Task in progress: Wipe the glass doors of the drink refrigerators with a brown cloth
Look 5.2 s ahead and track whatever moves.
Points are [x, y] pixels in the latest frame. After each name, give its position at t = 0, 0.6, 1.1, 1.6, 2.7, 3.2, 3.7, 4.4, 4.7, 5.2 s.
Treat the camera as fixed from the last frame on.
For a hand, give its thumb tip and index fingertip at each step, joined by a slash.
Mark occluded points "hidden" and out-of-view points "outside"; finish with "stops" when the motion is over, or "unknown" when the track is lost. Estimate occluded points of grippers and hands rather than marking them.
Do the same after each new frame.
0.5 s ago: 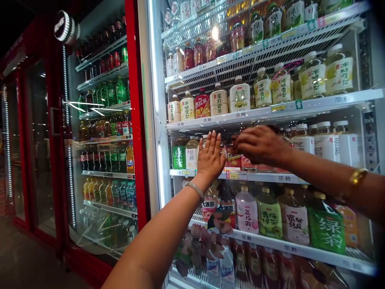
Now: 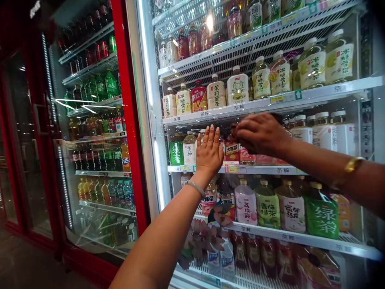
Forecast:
brown cloth: [248, 130] [243, 130] [252, 131] [268, 127] [300, 135] [308, 131] [340, 123] outside [367, 51] [330, 66]
left hand: [220, 146]/[219, 129] [220, 147]/[219, 129] [223, 151]/[222, 134] [230, 155]/[232, 137] [268, 149]/[273, 126] [269, 151]/[277, 128] [289, 141]/[295, 115] [331, 93]/[336, 65] [334, 73]/[332, 46] [296, 77]/[298, 51]
right hand: [238, 141]/[236, 139] [229, 139]/[229, 135] [237, 141]/[236, 137] [253, 136]/[253, 132] [285, 146]/[284, 142] [293, 143]/[288, 139] [325, 131]/[326, 126] [375, 92]/[372, 86] [351, 53]/[344, 43] [318, 66]/[312, 61]

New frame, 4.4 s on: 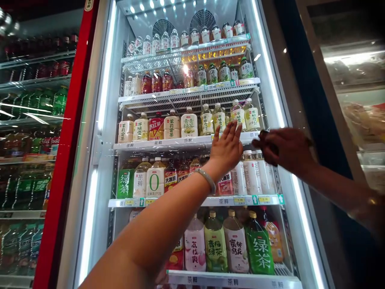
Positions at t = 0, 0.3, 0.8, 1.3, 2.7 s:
brown cloth: [274, 142] [253, 118] [237, 123] [224, 133] [170, 131]
left hand: [240, 142]/[241, 123] [240, 128]/[237, 111] [219, 127]/[219, 109] [195, 130]/[197, 114] [154, 145]/[155, 130]
right hand: [264, 144]/[262, 140] [245, 118]/[243, 111] [230, 122]/[228, 118] [212, 134]/[210, 131] [156, 135]/[158, 130]

